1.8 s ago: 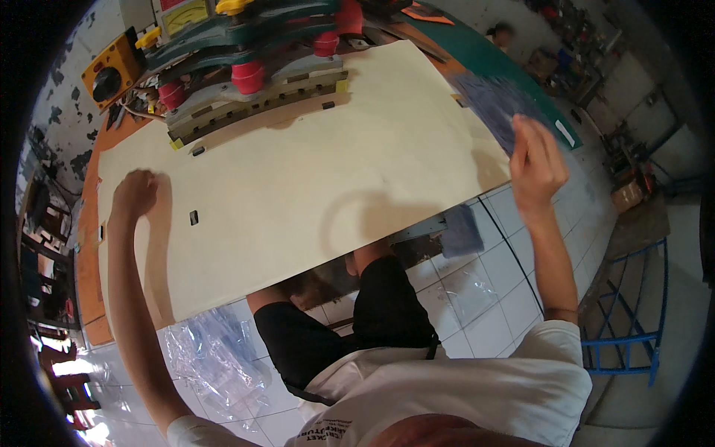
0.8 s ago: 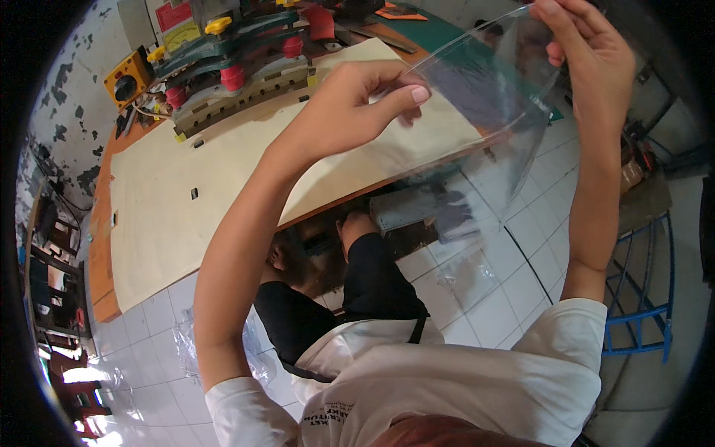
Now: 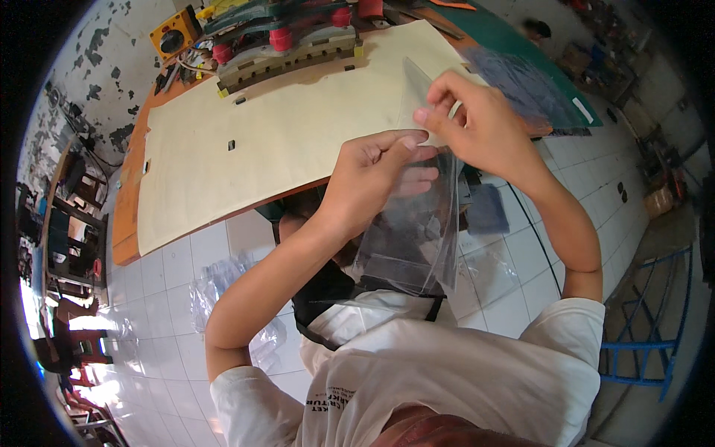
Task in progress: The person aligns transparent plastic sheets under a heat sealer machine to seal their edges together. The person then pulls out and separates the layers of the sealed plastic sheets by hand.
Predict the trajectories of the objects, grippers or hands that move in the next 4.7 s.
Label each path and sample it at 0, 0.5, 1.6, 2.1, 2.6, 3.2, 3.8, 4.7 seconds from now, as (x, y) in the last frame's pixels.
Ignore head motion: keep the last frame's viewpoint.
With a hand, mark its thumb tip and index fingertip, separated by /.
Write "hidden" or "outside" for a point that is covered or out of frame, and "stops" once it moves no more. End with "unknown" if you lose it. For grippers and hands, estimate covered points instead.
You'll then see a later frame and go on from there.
transparent plastic sheet: (413, 207) (457, 225) (360, 136) (337, 143) (309, 149) (303, 105) (305, 107) (314, 108)
left hand: (415, 139)/(426, 140) (438, 132)/(439, 143) (326, 54)/(304, 55) (302, 104)/(285, 107) (237, 106)/(221, 116) (182, 85)/(174, 106) (151, 110)/(145, 132) unknown
right hand: (425, 113)/(438, 94) (442, 166)/(444, 136) (492, 29)/(480, 28) (399, 49)/(408, 58) (418, 64)/(420, 63) (420, 12)/(426, 25) (467, 20)/(471, 37) (443, 28)/(448, 41)

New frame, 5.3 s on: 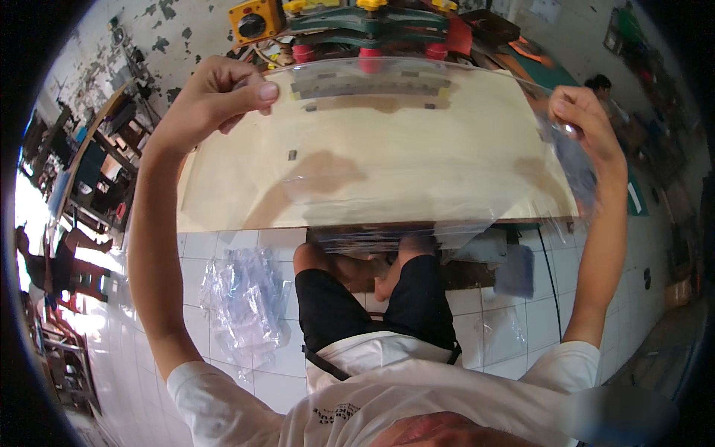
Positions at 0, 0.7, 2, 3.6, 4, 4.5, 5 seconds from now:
transparent plastic sheet: (397, 162) (370, 167) (386, 155) (383, 238) (370, 239) (368, 229) (334, 205)
left hand: (277, 88)/(259, 111) (280, 101)/(258, 122) (263, 81)/(247, 96) (363, 194)/(358, 195) (363, 196)/(357, 196) (351, 188)/(346, 186) (234, 131)/(237, 132)
right hand: (559, 106)/(562, 121) (555, 98)/(558, 119) (496, 66)/(501, 89) (401, 188)/(401, 174) (392, 178)/(395, 186) (402, 176)/(407, 176) (455, 175)/(452, 177)

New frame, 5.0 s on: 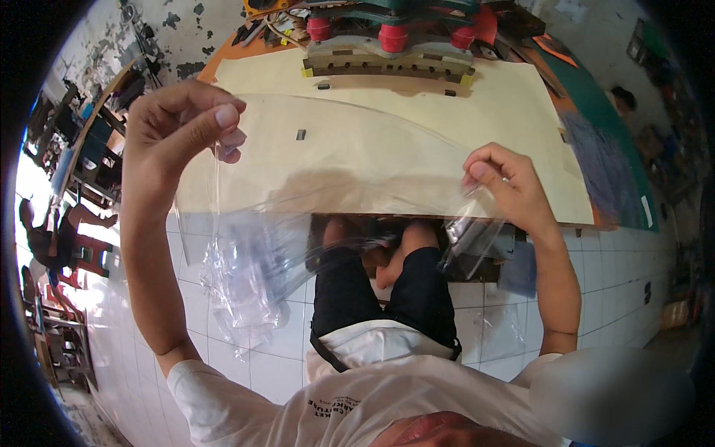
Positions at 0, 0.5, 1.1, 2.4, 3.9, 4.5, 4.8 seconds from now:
transparent plastic sheet: (341, 196) (388, 199) (387, 198) (393, 189) (391, 187) (387, 180) (391, 185)
left hand: (229, 110)/(233, 111) (275, 155)/(283, 118) (374, 141)/(371, 139) (374, 114)/(372, 117) (387, 94)/(373, 104) (367, 102)/(356, 115) (367, 105)/(364, 115)
right hand: (473, 169)/(470, 170) (446, 142)/(445, 147) (468, 185)/(477, 161) (446, 152)/(458, 125) (550, 109)/(539, 101) (470, 206)/(476, 177) (465, 211)/(476, 202)

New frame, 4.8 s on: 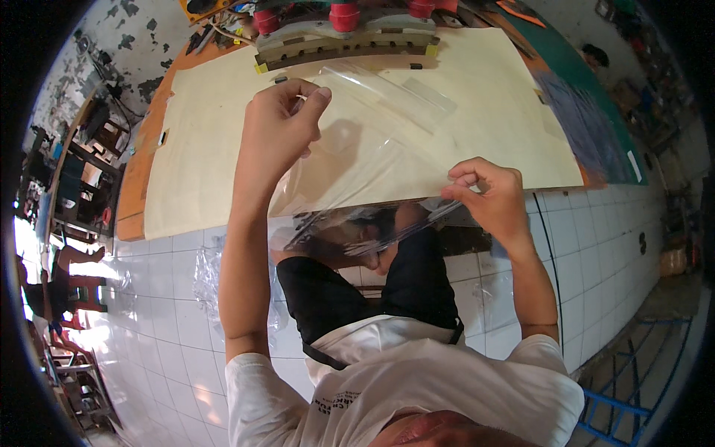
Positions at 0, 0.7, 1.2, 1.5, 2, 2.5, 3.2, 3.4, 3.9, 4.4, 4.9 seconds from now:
transparent plastic sheet: (363, 173) (356, 181) (357, 186) (374, 204) (370, 208) (368, 193) (348, 194) (341, 193) (365, 184) (347, 211) (380, 203)
left hand: (325, 92)/(324, 103) (335, 88)/(328, 102) (318, 86)/(312, 98) (304, 81)/(303, 93) (314, 89)/(310, 93) (316, 97)/(314, 100) (291, 100)/(291, 103) (289, 87)/(289, 91) (291, 64)/(287, 70) (289, 63)/(285, 70) (311, 69)/(304, 72)
right hand: (447, 189)/(458, 178) (464, 194)/(472, 195) (466, 217)/(471, 205) (492, 229)/(497, 222) (395, 339)/(389, 315) (392, 172)/(393, 153) (601, 203)/(599, 199) (553, 237)/(547, 241) (381, 235)/(402, 226) (395, 317)/(392, 286) (426, 282)/(433, 275)

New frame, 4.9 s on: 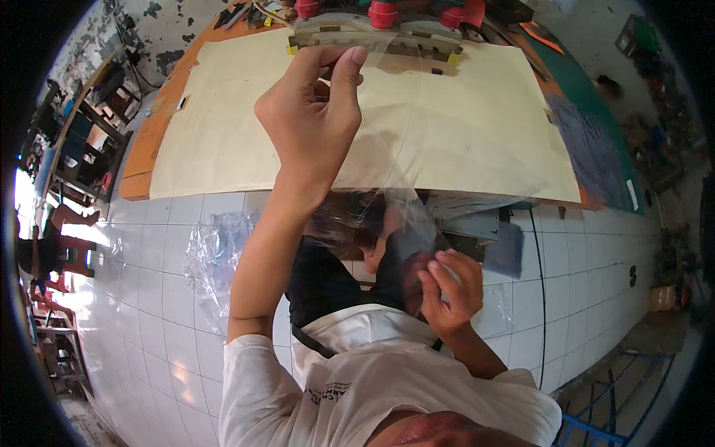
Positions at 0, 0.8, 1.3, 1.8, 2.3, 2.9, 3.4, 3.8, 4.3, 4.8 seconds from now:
transparent plastic sheet: (397, 184) (415, 270) (428, 292) (472, 301) (448, 275) (451, 267) (458, 284) (442, 258) (435, 234) (426, 236)
left hand: (356, 52)/(348, 55) (424, 135)/(419, 134) (379, 153)/(382, 152) (400, 111)/(392, 88) (437, 171)/(507, 139) (423, 131)/(439, 117) (479, 230)/(470, 240) (449, 225)/(449, 229) (447, 173)/(459, 165) (442, 172)/(463, 158)
right hand: (426, 272)/(435, 264) (498, 409)/(479, 388) (525, 403)/(529, 403) outside (549, 243)/(550, 218) (577, 299)/(568, 273) (539, 221)/(538, 216) (493, 184)/(488, 182) (495, 169)/(484, 170) (492, 162)/(478, 166)

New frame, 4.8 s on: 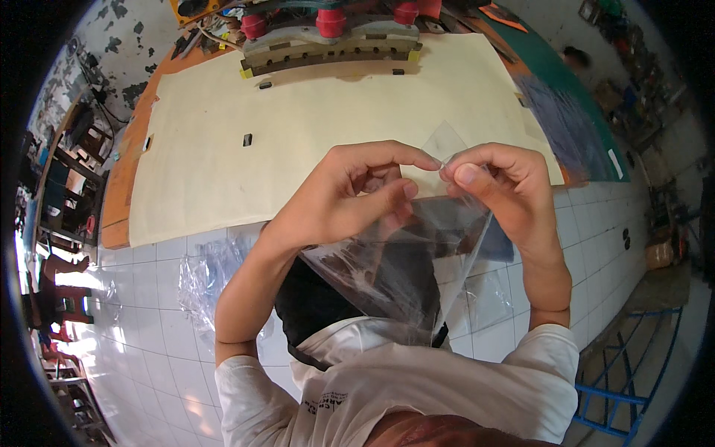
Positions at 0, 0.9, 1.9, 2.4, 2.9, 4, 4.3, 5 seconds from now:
transparent plastic sheet: (402, 257) (395, 245) (398, 244) (394, 244) (399, 244) (387, 241) (389, 243) (397, 248)
left hand: (410, 188)/(431, 168) (395, 176)/(413, 158) (397, 174)/(409, 136) (401, 172)/(395, 150) (398, 170)/(393, 157) (362, 154)/(362, 133) (360, 154)/(359, 132) (395, 169)/(400, 162)
right hand: (462, 169)/(448, 174) (429, 169)/(434, 137) (434, 157)/(440, 150) (429, 158)/(428, 151) (427, 159)/(422, 148) (416, 172)/(408, 156) (424, 179)/(419, 169) (419, 154)/(418, 156)

